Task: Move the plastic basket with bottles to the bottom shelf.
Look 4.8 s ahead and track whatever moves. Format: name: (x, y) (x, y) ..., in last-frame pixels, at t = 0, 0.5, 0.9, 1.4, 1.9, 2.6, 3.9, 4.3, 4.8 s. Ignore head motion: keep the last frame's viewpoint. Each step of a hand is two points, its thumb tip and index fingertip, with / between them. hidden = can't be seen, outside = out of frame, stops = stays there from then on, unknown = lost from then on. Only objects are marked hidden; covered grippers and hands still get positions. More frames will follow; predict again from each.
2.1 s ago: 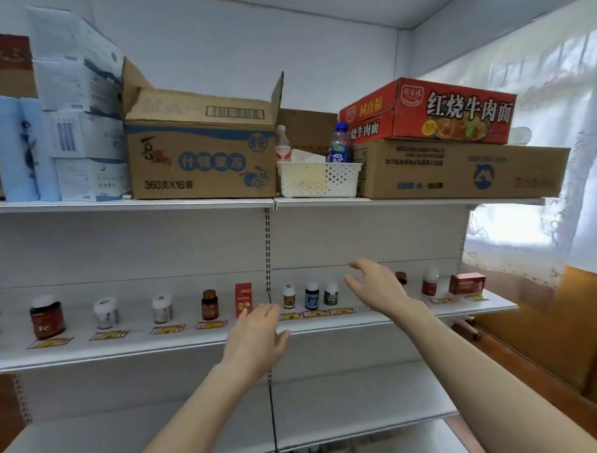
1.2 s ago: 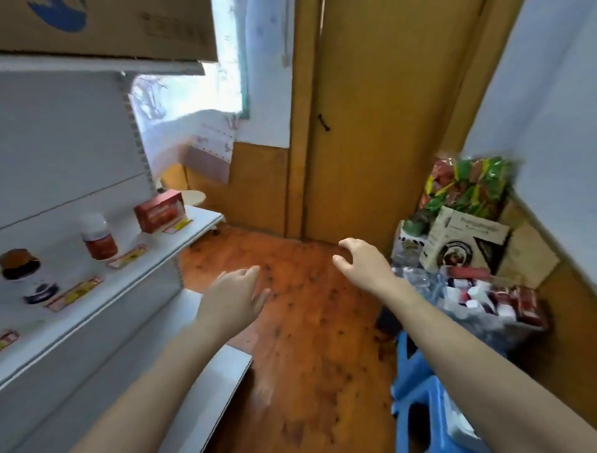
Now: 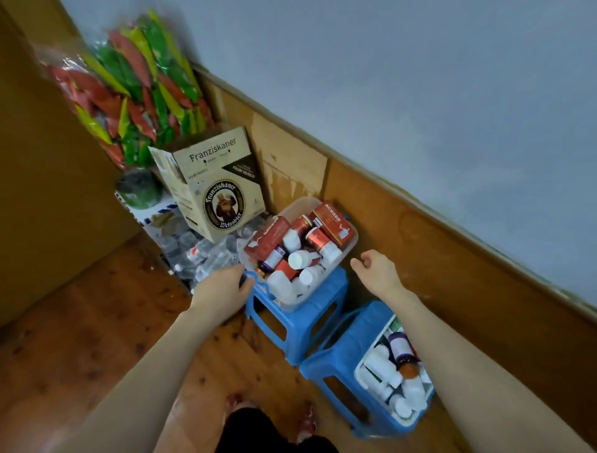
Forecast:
clear plastic bin with blue handles: (298, 252) (298, 252) (298, 252) (296, 254) (283, 237) (212, 268) hidden hidden hidden
left hand: (253, 272)/(242, 272) (257, 212)/(252, 208) (279, 219)/(277, 222) (278, 219)/(276, 222) (257, 202)/(255, 207) (137, 259)/(138, 272) unknown
right hand: (354, 258)/(361, 255) (331, 257)/(345, 262) (326, 258)/(332, 266) (329, 264)/(333, 267) (326, 240)/(327, 242) (263, 228)/(265, 234) unknown

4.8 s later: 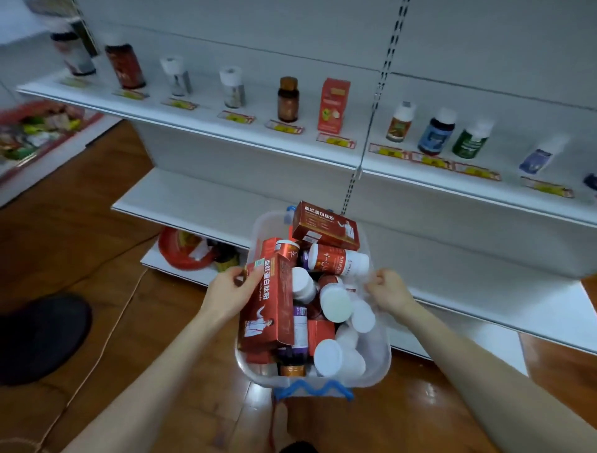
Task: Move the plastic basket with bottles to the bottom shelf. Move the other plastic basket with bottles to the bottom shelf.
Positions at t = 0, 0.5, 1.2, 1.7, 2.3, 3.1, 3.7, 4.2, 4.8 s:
clear plastic bin with blue handles: (312, 303) (251, 231) (255, 216) (258, 204) (256, 202) (206, 184) hidden hidden hidden
left hand: (263, 262)/(254, 268) (220, 211)/(218, 220) (235, 196)/(233, 206) (240, 183)/(238, 193) (229, 187)/(231, 202) (242, 167)/(236, 174) outside/(579, 286) unknown
right hand: (373, 287)/(374, 288) (303, 233)/(302, 231) (299, 222)/(297, 226) (303, 211)/(301, 211) (295, 211)/(304, 210) (338, 212)/(346, 221) outside unknown

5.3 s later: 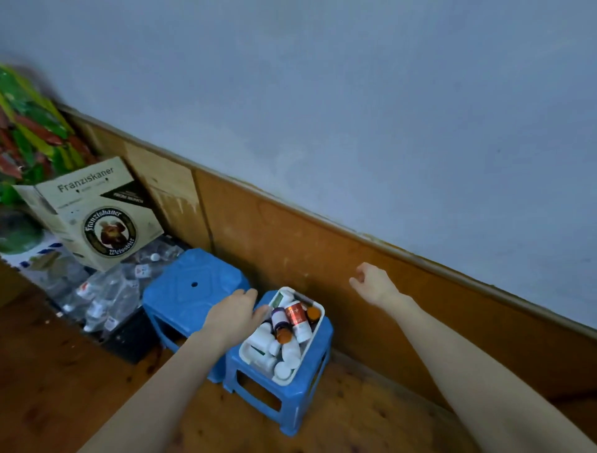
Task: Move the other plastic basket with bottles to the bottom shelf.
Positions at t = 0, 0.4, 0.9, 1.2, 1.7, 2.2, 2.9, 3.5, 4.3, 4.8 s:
small white plastic basket: (283, 334) (283, 334) (283, 334) (279, 335) (280, 333) (257, 288) (156, 270) outside hidden hidden
white bottle with blue label: (264, 341) (264, 341) (264, 341) (264, 341) (264, 342) (239, 302) (142, 300) outside hidden hidden
white bottle with blue label: (291, 352) (291, 352) (291, 352) (291, 352) (292, 351) (276, 302) (196, 262) outside hidden hidden
white bottle with green label: (260, 359) (260, 359) (260, 359) (260, 359) (261, 360) (239, 324) (161, 327) outside hidden hidden
white bottle with green label: (283, 371) (283, 371) (283, 371) (283, 371) (285, 368) (270, 325) (211, 293) outside hidden hidden
left hand: (267, 299)/(255, 301) (256, 307)/(251, 299) (266, 318)/(262, 312) (271, 322)/(268, 322) (272, 329)/(268, 317) (244, 281)/(237, 272) (122, 269)/(97, 269) unknown
right hand: (351, 276)/(357, 267) (334, 302)/(345, 296) (305, 346)/(320, 339) (296, 343)/(311, 334) (294, 342)/(308, 330) (275, 289)/(287, 276) (183, 243)/(184, 223) outside unknown

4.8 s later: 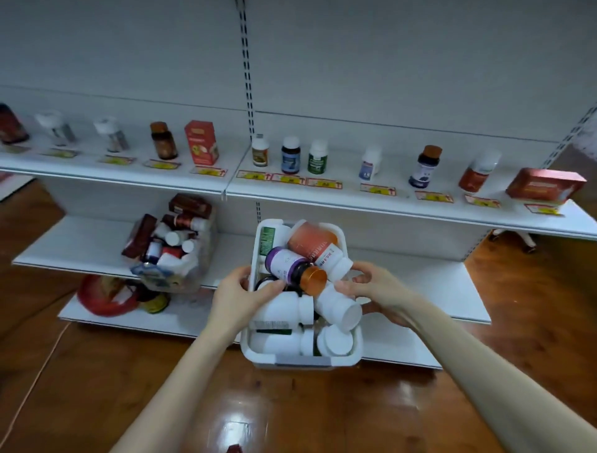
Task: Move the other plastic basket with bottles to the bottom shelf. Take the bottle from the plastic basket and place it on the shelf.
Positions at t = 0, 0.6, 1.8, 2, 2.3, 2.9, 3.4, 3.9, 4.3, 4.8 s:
small white plastic basket: (300, 294) (268, 265) (285, 259) stops
white bottle with blue label: (282, 309) (259, 284) (278, 271) (279, 269) (277, 267) (270, 258) (251, 230) (211, 174) (262, 148) (333, 115)
white bottle with blue label: (337, 306) (295, 284) (302, 270) (302, 268) (302, 267) (305, 265) (282, 241) (261, 209) (328, 215) (403, 165)
white bottle with green label: (281, 341) (255, 303) (277, 282) stops
white bottle with green label: (335, 341) (289, 306) (299, 282) stops
left hand: (282, 279)/(268, 269) (258, 259)/(251, 253) (278, 255)/(269, 251) (277, 253)/(270, 250) (278, 270)/(270, 265) (272, 260)/(263, 254) (239, 221)/(251, 229) (202, 170)/(212, 175) (251, 141)/(261, 145) (339, 110)/(341, 112)
right hand: (333, 287)/(338, 267) (288, 267)/(299, 259) (298, 259)/(301, 253) (298, 257)/(303, 254) (295, 265)/(308, 263) (305, 266)/(309, 254) (284, 219)/(279, 219) (256, 178)/(261, 180) (324, 190)/(333, 185) (404, 143)/(406, 147)

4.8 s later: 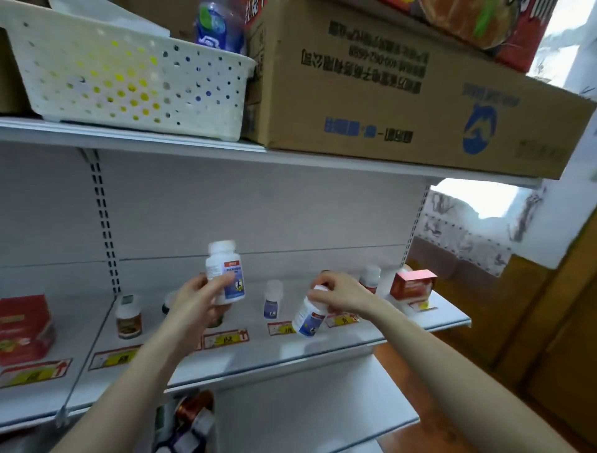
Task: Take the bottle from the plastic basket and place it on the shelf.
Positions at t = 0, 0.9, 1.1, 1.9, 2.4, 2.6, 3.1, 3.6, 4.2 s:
white bottle with blue label: (225, 272) (246, 264) (249, 259) (254, 266) (258, 280) (261, 282) (260, 285) stops
white bottle with blue label: (312, 312) (289, 298) stops
left hand: (233, 276)/(236, 276) (259, 262)/(246, 250) (263, 259)/(245, 237) (264, 272)/(255, 245) (265, 287)/(266, 262) (269, 286)/(269, 264) (267, 272)/(269, 263) (268, 271)/(269, 263) (268, 272)/(273, 265)
right hand: (308, 293)/(310, 294) (286, 284)/(288, 280) (286, 284)/(285, 276) (307, 313)/(304, 313) (300, 342)/(300, 342) (304, 354)/(305, 355) (304, 356)/(304, 355) (307, 347)/(301, 355) (307, 356)/(302, 354)

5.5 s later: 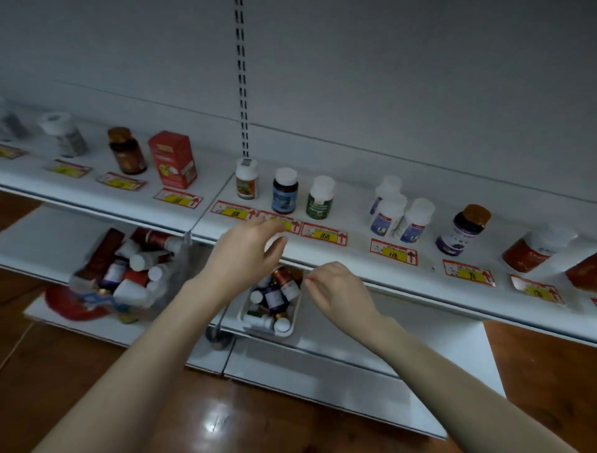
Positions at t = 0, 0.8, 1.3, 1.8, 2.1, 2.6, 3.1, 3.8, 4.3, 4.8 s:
white bottle with green label: (258, 319) (258, 319) (261, 321) (261, 322) (261, 322) (252, 315) (201, 309) (242, 202) (277, 165) (288, 158)
white bottle with green label: (282, 325) (282, 325) (280, 326) (279, 323) (281, 322) (287, 324) (258, 336) (326, 262) (356, 214) (345, 203)
left hand: (287, 237)/(283, 232) (232, 333)/(233, 330) (256, 318)/(263, 309) (263, 320)/(271, 310) (261, 324)/(262, 319) (255, 315)/(253, 307) (199, 304)/(200, 296) (246, 191)/(249, 177) (280, 154)/(270, 138) (293, 147)/(279, 131)
right hand: (307, 282)/(307, 286) (271, 332)/(275, 329) (276, 325)/(287, 320) (277, 321)/(286, 318) (284, 322)/(289, 311) (296, 320)/(302, 307) (282, 313)/(266, 305) (340, 253)/(336, 232) (360, 206)/(349, 201) (351, 195)/(338, 176)

